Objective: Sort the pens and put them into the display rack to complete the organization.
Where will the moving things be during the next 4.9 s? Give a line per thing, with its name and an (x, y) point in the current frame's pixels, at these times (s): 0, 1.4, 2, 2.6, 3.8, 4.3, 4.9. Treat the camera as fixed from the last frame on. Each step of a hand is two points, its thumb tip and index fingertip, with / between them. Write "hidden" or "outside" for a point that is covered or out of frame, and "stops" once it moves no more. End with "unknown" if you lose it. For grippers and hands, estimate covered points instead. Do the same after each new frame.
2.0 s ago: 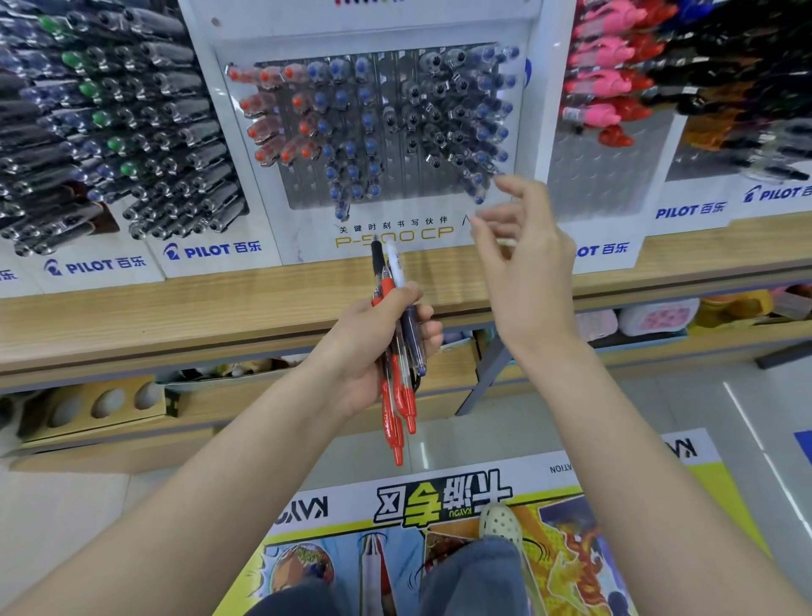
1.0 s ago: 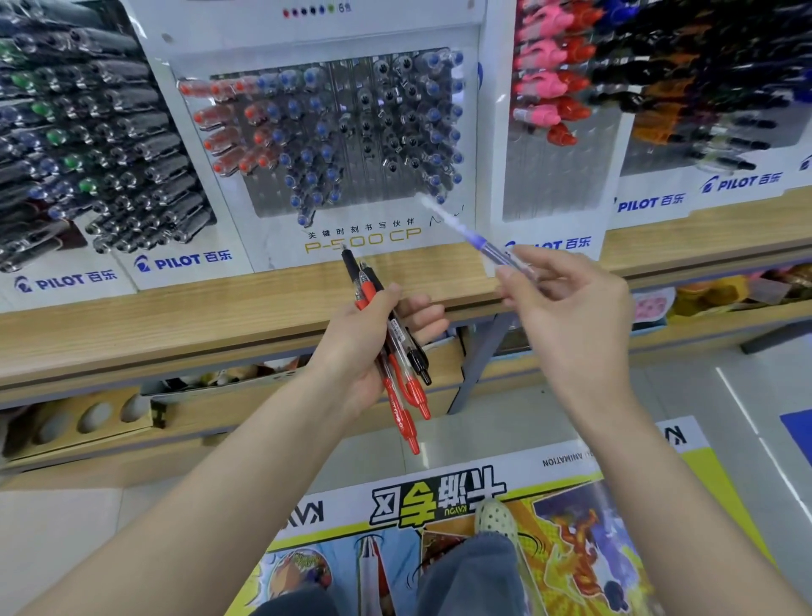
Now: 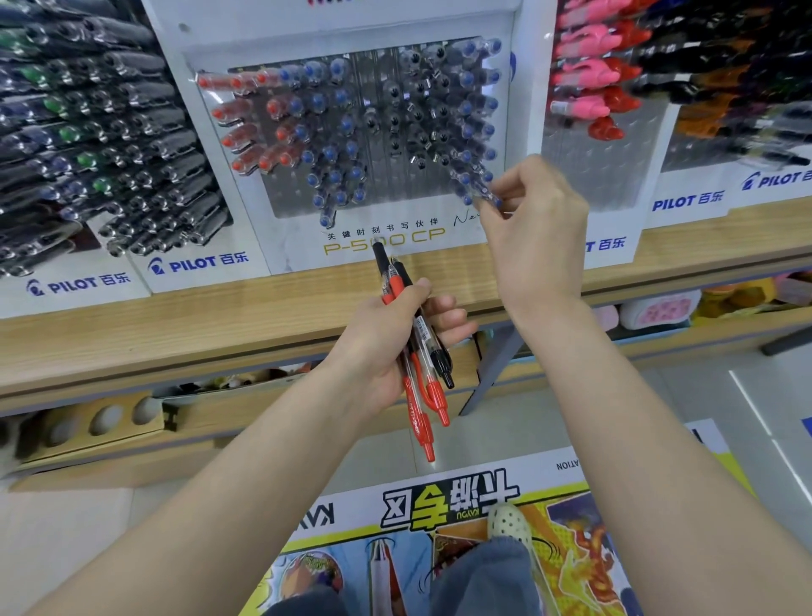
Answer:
black retractable pen: (424, 324) (419, 315) (734, 236) (780, 124) (738, 85) (707, 87) (698, 89)
black retractable pen: (396, 302) (381, 299) (576, 315) (650, 258) (620, 261) (611, 252) (650, 277)
red retractable pen: (420, 353) (409, 360) (569, 398) (644, 338) (617, 341) (602, 331) (595, 379)
red retractable pen: (410, 385) (401, 392) (538, 426) (613, 365) (587, 367) (574, 365) (574, 414)
left hand: (436, 284)/(448, 296) (413, 286)/(431, 286) (603, 296)/(622, 323) (677, 237)/(692, 263) (649, 239)/(657, 265) (638, 236)/(647, 258) (656, 307)/(664, 330)
right hand: (480, 196)/(493, 190) (424, 341)/(420, 341) (760, 231)/(753, 237) (801, 129)/(801, 104) (755, 86)/(756, 98) (713, 89)/(715, 78) (672, 213)/(656, 246)

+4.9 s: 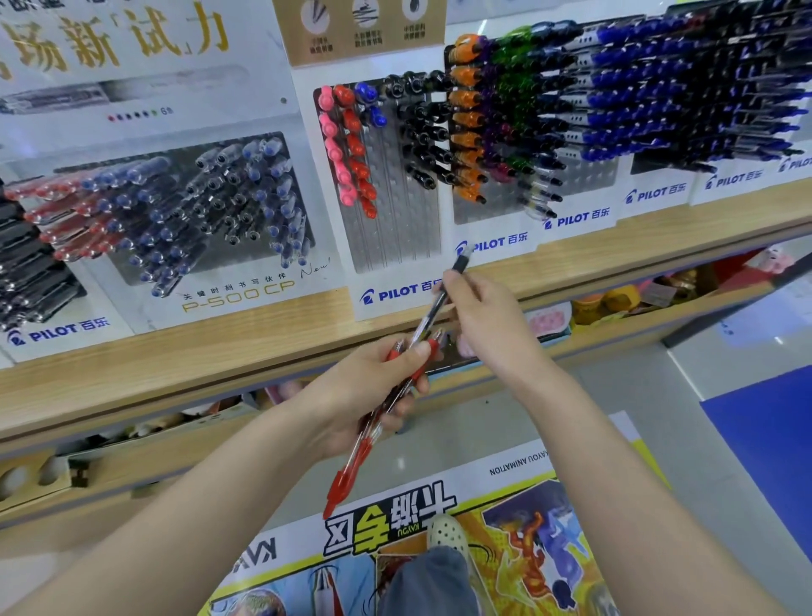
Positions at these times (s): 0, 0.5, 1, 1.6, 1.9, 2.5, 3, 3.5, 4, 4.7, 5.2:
black retractable pen: (428, 320) (433, 342) (459, 309) (469, 219) (460, 221) (440, 202) (430, 202) (426, 194) stops
red retractable pen: (384, 409) (378, 378) (377, 351) (369, 366) (375, 365) (380, 367) (373, 356) (369, 344) (363, 339) (421, 275) (412, 248)
red retractable pen: (364, 441) (369, 398) (375, 370) (364, 381) (370, 381) (374, 385) (368, 377) (365, 367) (358, 367) (333, 370) (310, 381)
left hand: (431, 345)/(438, 363) (409, 303)/(410, 308) (386, 279)/(392, 288) (368, 306)/(381, 304) (375, 307)/(389, 305) (384, 310)/(397, 310) (376, 309)/(385, 308) (365, 288)/(383, 291) (356, 289)/(376, 285) (332, 316)/(345, 313) (320, 333)/(333, 336)
right hand: (445, 266)/(430, 294) (419, 318)/(417, 352) (484, 308)/(480, 328) (482, 220)/(476, 215) (468, 225)/(463, 226) (427, 195)/(437, 189) (431, 210)/(441, 202) (425, 192)/(437, 184) (370, 326)/(364, 340) (425, 282)/(421, 270) (418, 256)/(418, 235)

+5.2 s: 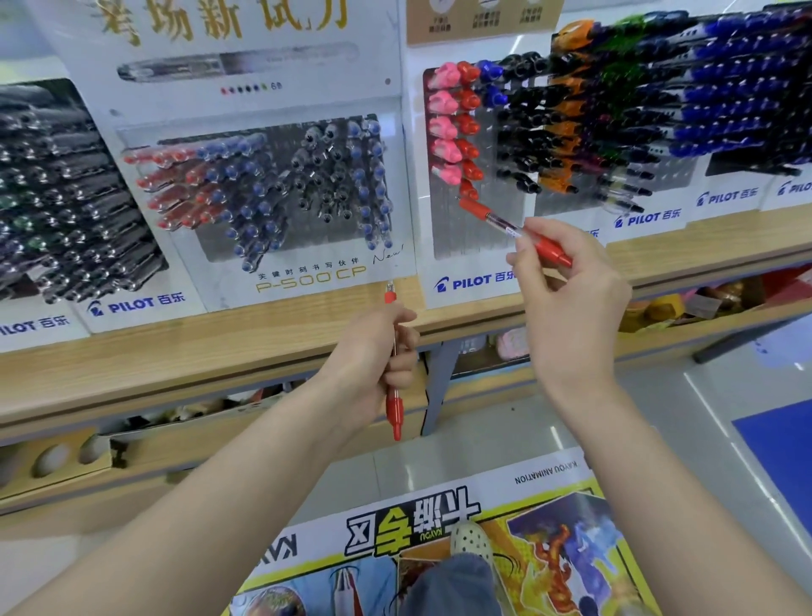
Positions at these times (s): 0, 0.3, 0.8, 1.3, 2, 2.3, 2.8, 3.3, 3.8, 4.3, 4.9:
red retractable pen: (513, 231) (487, 219) (472, 212) stops
red retractable pen: (393, 363) (395, 363) (392, 355) (402, 339) (436, 287) (518, 288) (506, 251) (488, 246) (483, 235) (472, 227) (473, 232)
left hand: (405, 315)/(418, 319) (399, 324)/(405, 323) (401, 308)/(422, 308) (411, 288)/(435, 290) (424, 265)/(438, 252) (457, 259)/(471, 260) (424, 211)/(471, 183) (409, 222)/(452, 192) (374, 245)/(411, 217) (384, 244)/(404, 219) (395, 255)/(400, 245)
right hand: (524, 238)/(523, 218) (491, 221)/(495, 202) (484, 195)/(496, 206) (467, 202)/(473, 199) (444, 290)/(444, 288) (517, 287)/(516, 286) (511, 259)/(518, 252) (496, 256)/(499, 255) (486, 234)/(494, 233) (472, 233)/(472, 224) (471, 229)/(485, 224)

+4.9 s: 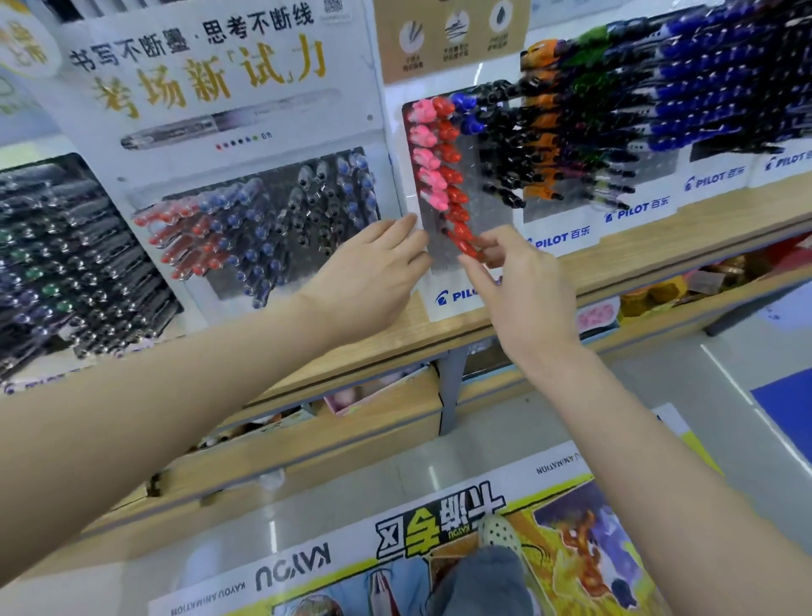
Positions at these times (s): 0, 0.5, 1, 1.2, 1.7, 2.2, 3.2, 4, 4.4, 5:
left hand: (394, 278)/(398, 265) (411, 379)/(407, 365) outside outside unknown
right hand: (462, 247)/(476, 240) (469, 334)/(472, 319) (388, 552)/(391, 531) outside unknown

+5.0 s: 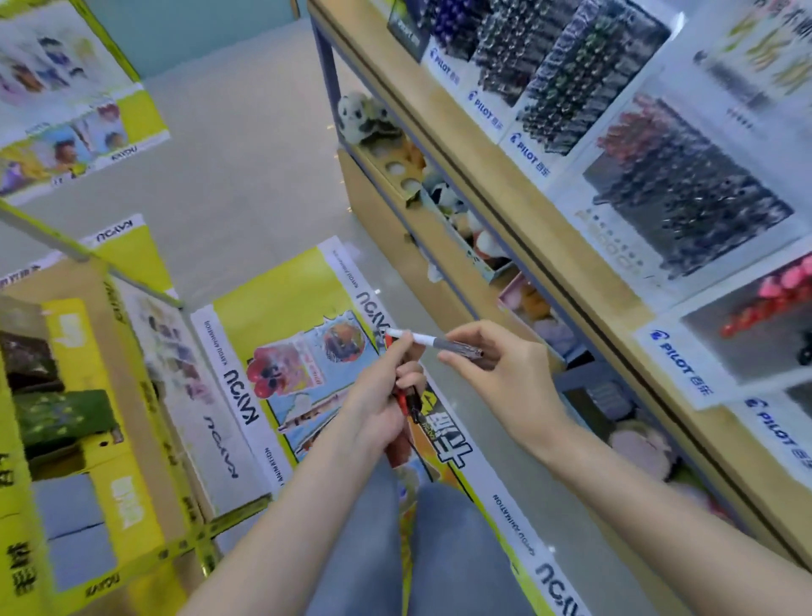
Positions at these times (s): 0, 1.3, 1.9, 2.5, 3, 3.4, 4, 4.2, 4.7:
white pen with dark cap: (438, 343) (672, 266) (669, 244) (635, 261) (659, 256) (654, 252) (660, 235) stops
black retractable pen: (409, 391) (556, 284) (527, 245) (520, 263) (518, 270) (515, 271) (518, 265) (519, 264) (524, 263)
red retractable pen: (398, 380) (557, 269) (538, 231) (533, 250) (529, 257) (525, 260) (527, 253) stops
gray marbled capped pen: hidden (574, 240) (553, 210) (549, 235) (545, 244) (542, 245) (543, 237) stops
left hand: (410, 333)/(410, 340) (588, 251)/(583, 272) (568, 220)/(565, 236) (560, 246)/(554, 256) (556, 254)/(553, 264) (552, 258)/(551, 268) (556, 249)/(555, 259) (558, 248)/(557, 259) (562, 243)/(562, 257)
right hand: (438, 355)/(445, 340) (686, 264)/(676, 262) (664, 248)/(682, 234) (621, 269)/(641, 256) (646, 264)/(666, 249) (644, 259)/(661, 244) (651, 233)/(658, 240) (651, 224)/(659, 233) (653, 226)/(639, 249)

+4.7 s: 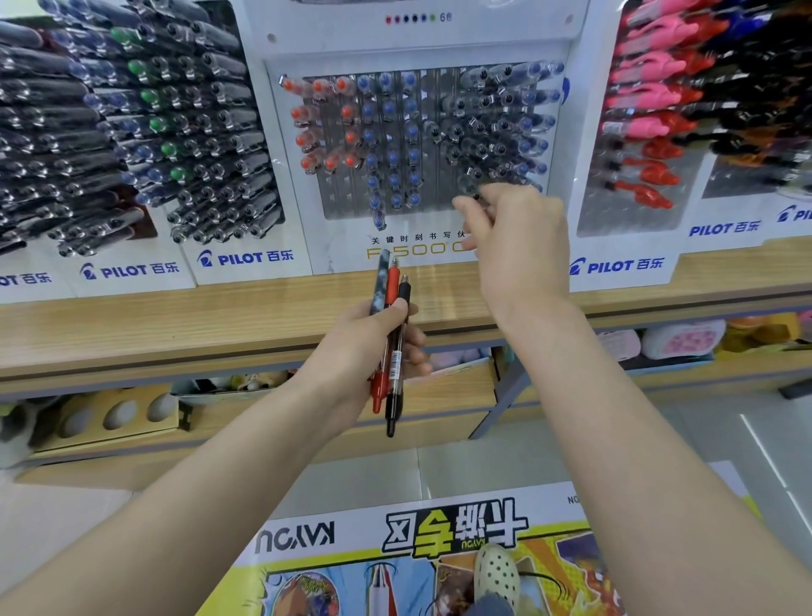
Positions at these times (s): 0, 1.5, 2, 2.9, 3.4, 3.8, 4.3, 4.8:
black retractable pen: (397, 359) (528, 228) (523, 220) (498, 193) (490, 189) (493, 186) (503, 192) (503, 192)
red retractable pen: (384, 338) (428, 349) (422, 346) (422, 333) (422, 325) (424, 318) (441, 323) (655, 254)
gray marbled capped pen: (377, 307) (422, 323) (413, 323) (413, 312) (407, 303) (408, 299) (418, 314) (507, 297)
left hand: (407, 299)/(423, 310) (440, 313)/(452, 323) (436, 316)/(445, 322) (437, 302)/(439, 305) (429, 290)/(447, 293) (431, 282)/(453, 285) (441, 294)/(474, 302) (508, 295)/(519, 308)
right hand: (461, 189)/(472, 221) (538, 237)/(539, 218) (534, 226)/(533, 214) (492, 186)/(500, 178) (495, 193)/(501, 186) (501, 190)/(508, 167) (419, 354)/(422, 363) (667, 255)/(674, 259)

